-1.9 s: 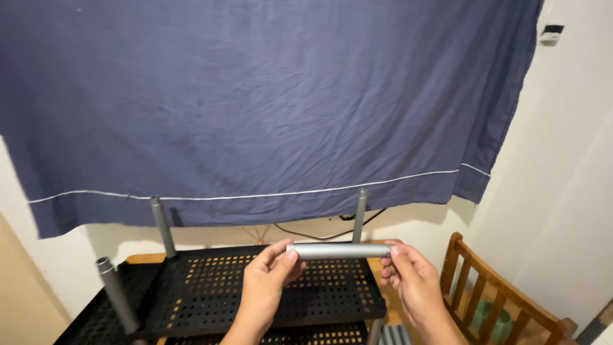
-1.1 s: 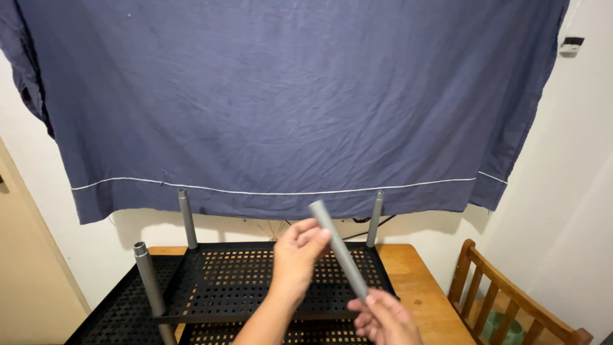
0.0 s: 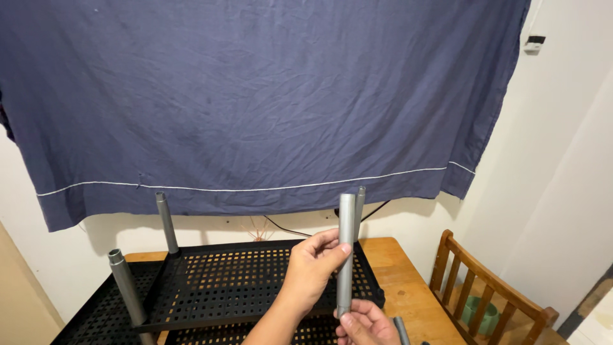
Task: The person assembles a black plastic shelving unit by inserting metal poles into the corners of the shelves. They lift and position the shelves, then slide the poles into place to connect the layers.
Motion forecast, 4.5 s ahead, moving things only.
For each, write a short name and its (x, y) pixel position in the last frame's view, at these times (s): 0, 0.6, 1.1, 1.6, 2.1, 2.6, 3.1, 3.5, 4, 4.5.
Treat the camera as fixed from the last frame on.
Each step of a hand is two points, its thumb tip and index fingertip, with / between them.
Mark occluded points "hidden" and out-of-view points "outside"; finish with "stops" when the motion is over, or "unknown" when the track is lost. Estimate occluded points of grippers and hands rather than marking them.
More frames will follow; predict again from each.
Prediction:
gray tubular pole: (346, 255) (343, 265) (372, 277) (365, 279) (395, 289) (426, 292) (418, 301) (395, 310) (392, 319) (391, 320)
left hand: (345, 247)/(347, 235) (338, 248)/(343, 239) (335, 266)/(336, 247) (326, 274)/(328, 251) (364, 254)/(366, 238) (427, 295)/(423, 281) (418, 317)/(412, 307) (400, 344)/(393, 335) stops
right hand: (347, 317)/(347, 308) (352, 325)/(359, 308) (413, 309)/(417, 291) (426, 301)/(430, 286) (417, 340)/(418, 323) outside/(424, 336) outside/(421, 344) outside outside outside

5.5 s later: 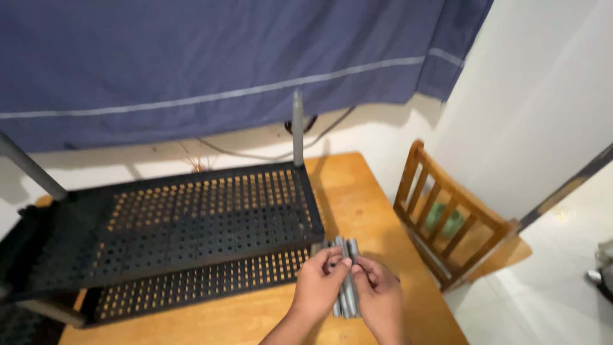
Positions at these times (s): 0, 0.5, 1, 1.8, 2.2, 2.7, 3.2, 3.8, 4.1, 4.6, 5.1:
left hand: (347, 262)/(341, 250) (278, 217)/(278, 195) (95, 265)/(102, 239) outside outside (42, 280)/outside (48, 284)/outside (15, 287)/outside (29, 288)/outside (49, 284)/(7, 285) (59, 282)/(8, 287)
right hand: (357, 269)/(357, 260) (409, 211)/(391, 190) (269, 210)/(258, 193) outside outside outside outside outside outside outside outside

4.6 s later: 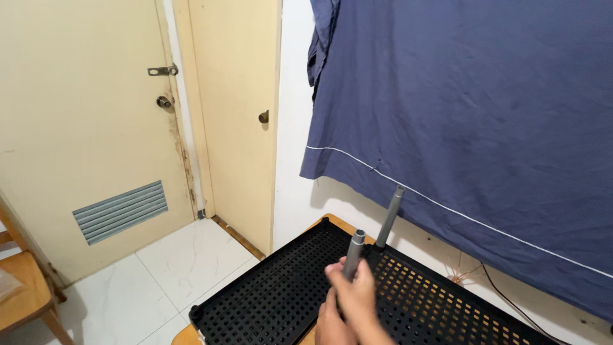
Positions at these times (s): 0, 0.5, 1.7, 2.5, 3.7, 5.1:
right hand: (329, 265)/(339, 263) (332, 263)/(342, 268) (328, 256)/(346, 254) (334, 247)/(349, 243) (331, 259)/(340, 260) (327, 253)/(343, 259)

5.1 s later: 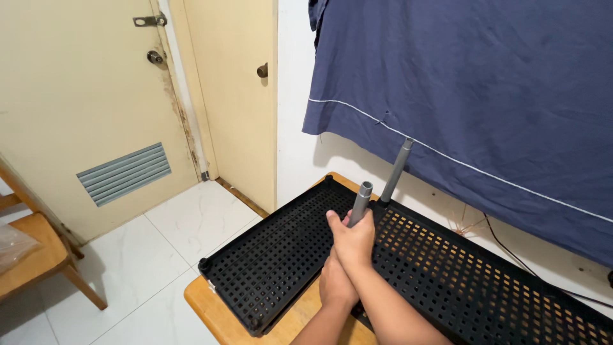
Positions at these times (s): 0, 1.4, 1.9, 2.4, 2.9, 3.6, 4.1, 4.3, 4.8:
right hand: (332, 212)/(349, 217) (338, 213)/(350, 213) (338, 223)/(346, 229) (340, 197)/(350, 202) (343, 201)/(355, 203) (342, 198)/(355, 198) (339, 191)/(353, 195) (338, 199)/(352, 199) (345, 205)/(370, 207)

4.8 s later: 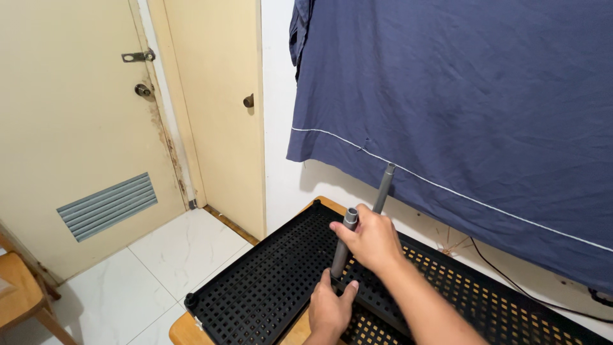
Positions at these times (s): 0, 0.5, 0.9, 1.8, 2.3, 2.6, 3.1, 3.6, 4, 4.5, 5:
right hand: (332, 227)/(356, 228) (339, 214)/(362, 218) (338, 211)/(360, 219) (340, 217)/(362, 221) (338, 213)/(367, 220) (339, 211)/(361, 219) (341, 214)/(356, 215) (342, 214)/(364, 217) (340, 211)/(364, 216) (342, 212)/(362, 221) (349, 218)/(350, 209)

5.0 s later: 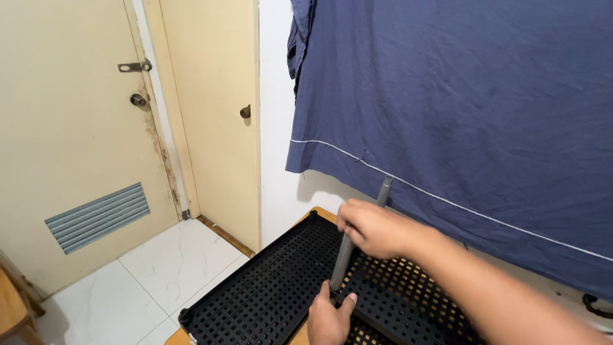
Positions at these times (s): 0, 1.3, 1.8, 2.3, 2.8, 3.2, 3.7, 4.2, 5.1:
gray tubular pole: (344, 256) (392, 219) (417, 275) (496, 321) outside outside outside outside outside
left hand: (354, 297)/(324, 282) (348, 284)/(315, 265) (359, 276)/(362, 263) (427, 291)/(427, 270) outside/(501, 314) outside/(556, 312) outside outside outside
right hand: (348, 231)/(349, 222) (388, 196)/(384, 212) (453, 263)/(437, 263) outside outside outside outside outside outside

